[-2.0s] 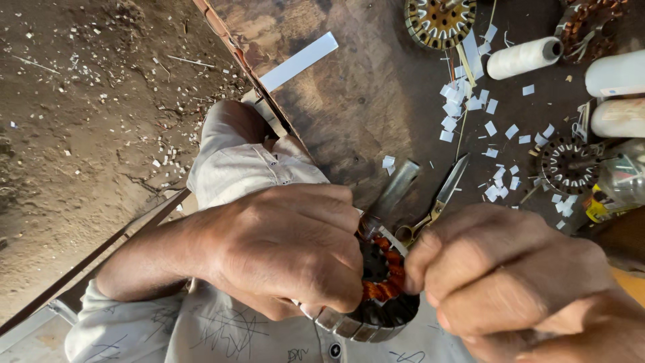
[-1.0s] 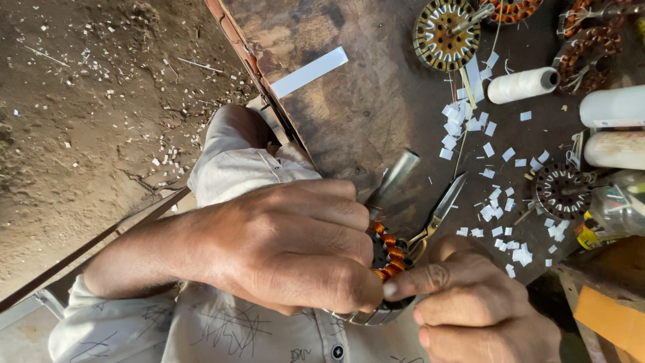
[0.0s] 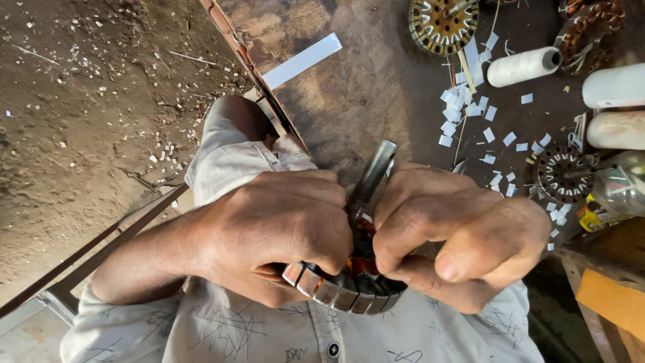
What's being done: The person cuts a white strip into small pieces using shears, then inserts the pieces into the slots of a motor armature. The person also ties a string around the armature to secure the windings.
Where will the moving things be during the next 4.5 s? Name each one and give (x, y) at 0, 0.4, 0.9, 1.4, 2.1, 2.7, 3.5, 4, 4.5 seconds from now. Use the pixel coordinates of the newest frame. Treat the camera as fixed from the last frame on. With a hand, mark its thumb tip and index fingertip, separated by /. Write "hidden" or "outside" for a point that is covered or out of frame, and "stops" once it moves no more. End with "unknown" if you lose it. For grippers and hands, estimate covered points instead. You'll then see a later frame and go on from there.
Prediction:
motor armature with copper windings and steel shaft: (355, 272) (343, 261) (331, 256) (337, 259) (347, 226) (349, 187) (335, 114) (332, 79) hidden
left hand: (338, 274)/(327, 269) (337, 269)/(329, 254) (328, 266)/(322, 248) (328, 270)/(314, 253) (345, 243)/(321, 212) (352, 201)/(323, 180) (334, 116)/(324, 85) (237, 98)/(210, 76) outside
right hand: (393, 269)/(453, 259) (390, 273)/(445, 245) (387, 260)/(417, 236) (390, 236)/(441, 211) (372, 255)/(419, 214) (377, 206)/(412, 170) (430, 178)/(448, 161) unknown

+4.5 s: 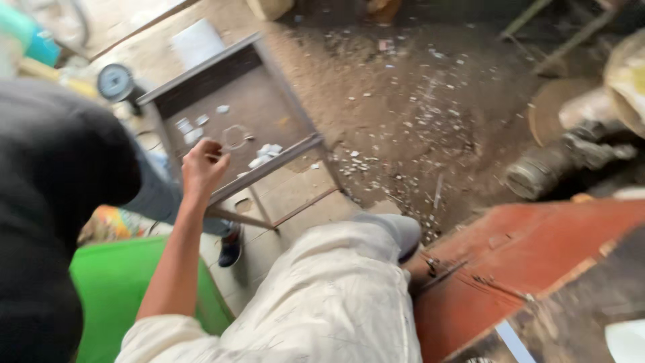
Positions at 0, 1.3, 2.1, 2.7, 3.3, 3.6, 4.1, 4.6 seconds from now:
left hand: (232, 151)/(224, 142) outside outside outside outside outside outside outside

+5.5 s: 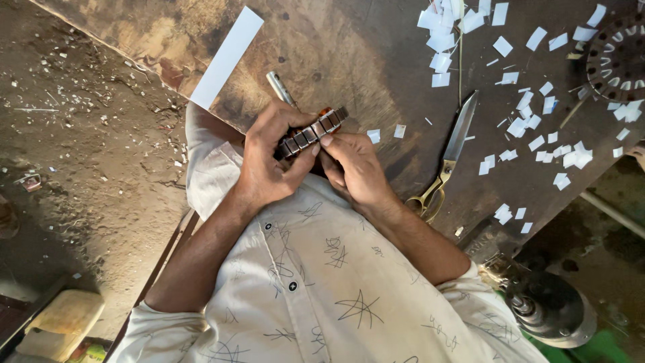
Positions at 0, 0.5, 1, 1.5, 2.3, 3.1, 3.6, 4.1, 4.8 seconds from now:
motor armature with copper windings and steel shaft: (310, 132) (308, 127) (292, 113) (289, 159) (366, 283) (400, 317) (397, 322) (381, 329) (293, 305)
small white insulation piece: (324, 135) (324, 135) (390, 99) hidden hidden hidden hidden hidden hidden
left hand: (308, 148)/(311, 120) (306, 140)/(302, 111) (303, 119)/(284, 95) (297, 171)/(282, 122) outside outside outside outside outside/(206, 274)
right hand: (329, 135)/(318, 157) (334, 143)/(335, 171) (401, 111)/(413, 123) (420, 122)/(436, 107) (411, 282)/(435, 221) (423, 285)/(455, 230) (423, 286)/(458, 236) (422, 289)/(462, 243) (322, 280)/(355, 295)

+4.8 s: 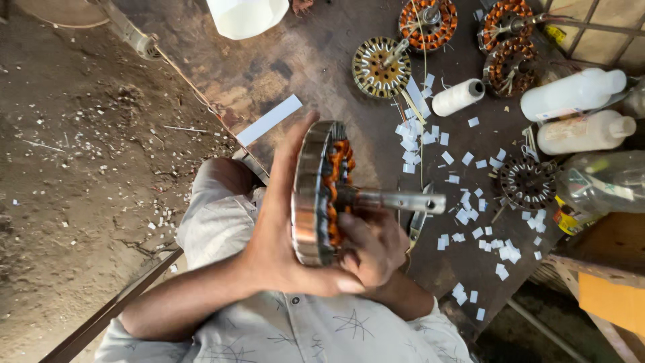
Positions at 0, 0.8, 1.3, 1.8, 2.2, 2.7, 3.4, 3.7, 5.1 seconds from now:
motor armature with copper windings and steel shaft: (324, 194) (311, 212) (326, 222) (320, 239) (317, 255) (313, 251) (320, 252) (262, 239) (269, 190)
long pale yellow string: (424, 76) (424, 76) (424, 76) (424, 76) (424, 76) (424, 76) (424, 76) (424, 76) (352, 96)
left hand: (349, 288)/(300, 126) (258, 259)/(332, 187) (309, 266)/(304, 193) (316, 258)/(298, 210) (312, 270)/(295, 222) (309, 262)/(295, 218) (303, 271)/(290, 232) (266, 251)/(244, 208) (262, 207)/(240, 174)
right hand: (327, 231)/(360, 212) (332, 227)/(346, 166) (363, 237)/(382, 187) (392, 259)/(369, 193) (380, 260)/(366, 204) (365, 255)/(359, 206) (417, 232)/(444, 196) (459, 165)/(461, 157) (372, 279)/(399, 182)

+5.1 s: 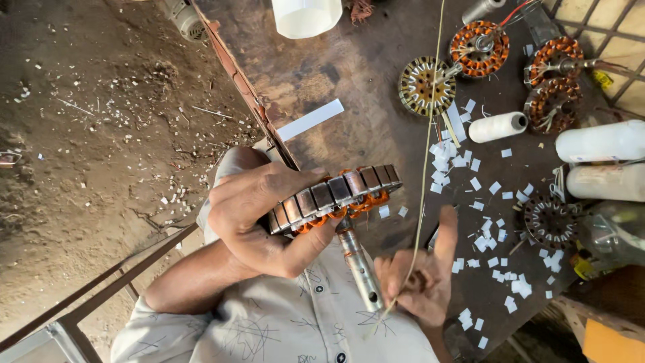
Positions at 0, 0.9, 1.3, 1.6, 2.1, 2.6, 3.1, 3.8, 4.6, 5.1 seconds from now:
motor armature with copper windings and steel shaft: (335, 199) (367, 215) (369, 213) (368, 214) (368, 214) (368, 215) (372, 216) (377, 213) (375, 214) (372, 209)
long pale yellow string: (430, 126) (483, 110) (476, 116) (471, 119) (470, 122) (470, 122) (476, 124) (483, 119) (482, 118) (476, 119)
left hand: (324, 213)/(312, 180) (354, 236)/(341, 195) (353, 235)/(346, 190) (353, 233)/(345, 191) (354, 234)/(345, 189) (356, 238)/(349, 192) (357, 239)/(353, 193) (364, 236)/(356, 192) (364, 239)/(357, 193) (362, 227)/(352, 189)
right hand: (405, 297)/(443, 209) (424, 268)/(468, 280) (410, 257)/(456, 280) (412, 252)/(456, 276) (415, 248)/(457, 271) (424, 248)/(464, 275) (439, 251)/(477, 277) (428, 248)/(474, 269) (436, 240)/(484, 269) (427, 236)/(489, 247)

